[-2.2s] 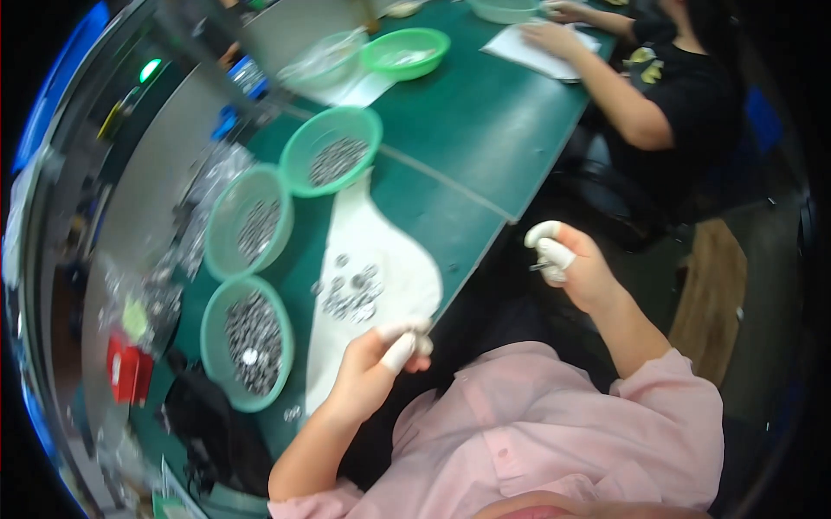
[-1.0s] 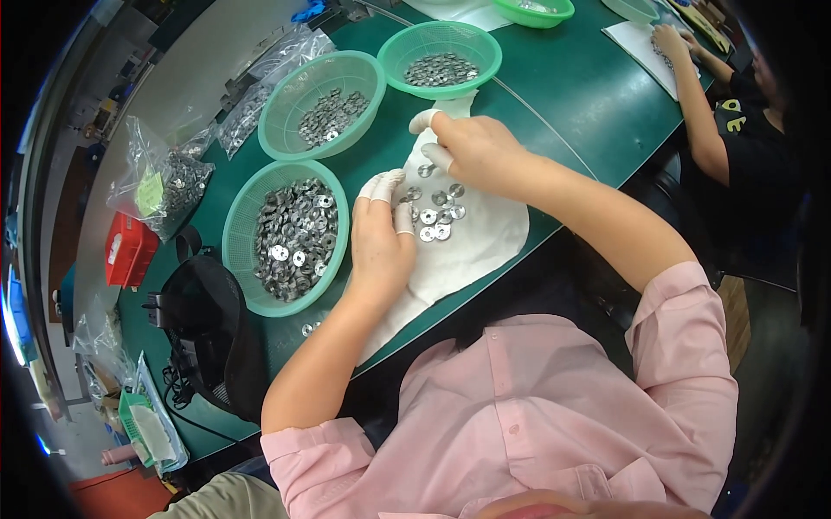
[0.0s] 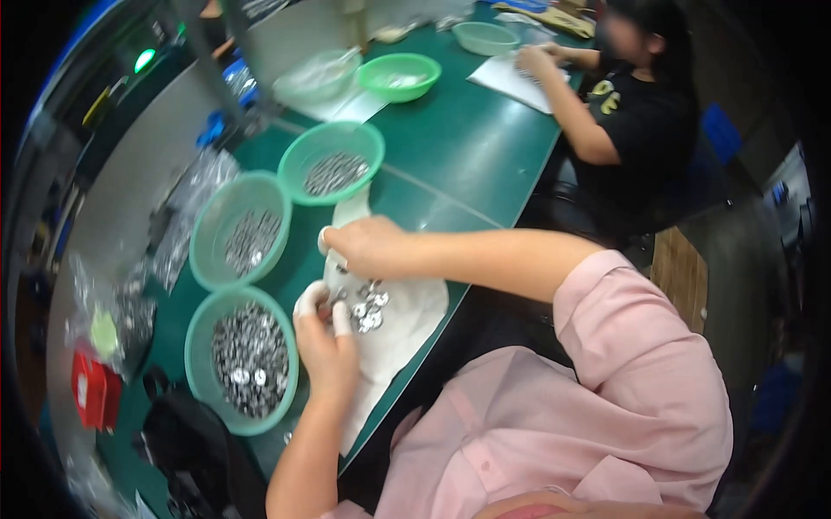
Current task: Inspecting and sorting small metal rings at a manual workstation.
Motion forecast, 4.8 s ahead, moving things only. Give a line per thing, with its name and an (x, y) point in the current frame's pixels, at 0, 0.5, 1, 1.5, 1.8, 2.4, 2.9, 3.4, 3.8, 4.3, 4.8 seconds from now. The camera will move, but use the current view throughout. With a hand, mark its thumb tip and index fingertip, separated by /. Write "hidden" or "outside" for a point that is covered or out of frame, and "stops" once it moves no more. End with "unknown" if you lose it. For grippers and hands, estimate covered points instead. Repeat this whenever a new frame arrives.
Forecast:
thin metal pin gauge: hidden (413, 328) hidden hidden hidden hidden hidden (474, 238) (456, 275) (420, 283) hidden
left hand: (343, 311)/(324, 289) (408, 341)/(395, 318) (422, 378)/(422, 376) (291, 287)/(272, 257) (286, 307)/(259, 279) (299, 324)/(271, 293) (424, 338)/(415, 308) (325, 286)/(325, 277) (395, 330)/(361, 293) (397, 330)/(359, 290) (382, 337)/(337, 305)
right hand: (345, 262)/(338, 251) (402, 307)/(387, 309) (462, 258)/(450, 260) (378, 270)/(371, 262) (361, 295)/(353, 287) (358, 280)/(350, 273) (414, 294)/(400, 298) (462, 224)/(453, 226) (455, 248)/(446, 246) (415, 260)/(406, 254) (380, 277)/(362, 273)

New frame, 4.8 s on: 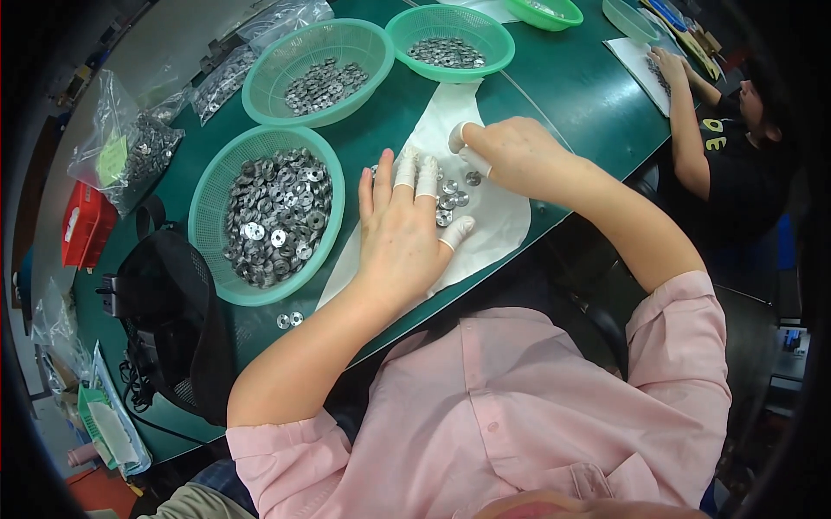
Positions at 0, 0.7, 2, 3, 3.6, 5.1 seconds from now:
left hand: (462, 223)/(427, 164) (449, 218)/(401, 159) (507, 239)/(507, 202) (426, 117)/(411, 75) (442, 176)/(437, 135) (572, 252)/(583, 234)
right hand: (488, 156)/(468, 144) (466, 169)/(460, 161) (498, 185)/(482, 188) (486, 171)/(472, 156) (508, 192)/(507, 183) (562, 200)/(546, 201)

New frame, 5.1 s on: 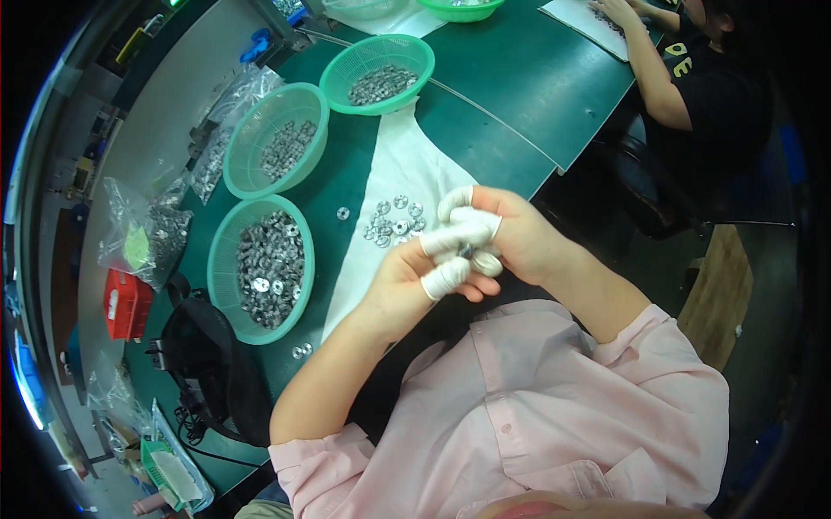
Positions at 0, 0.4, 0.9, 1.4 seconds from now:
thin metal pin gauge: hidden (512, 228) (540, 186) hidden
left hand: (466, 260)/(482, 238) (525, 279)/(534, 274) (396, 91)/(389, 70) (383, 239)/(380, 225)
right hand: (455, 213)/(440, 218) (537, 187)/(520, 194) (544, 153)/(535, 154) (400, 192)/(389, 178)

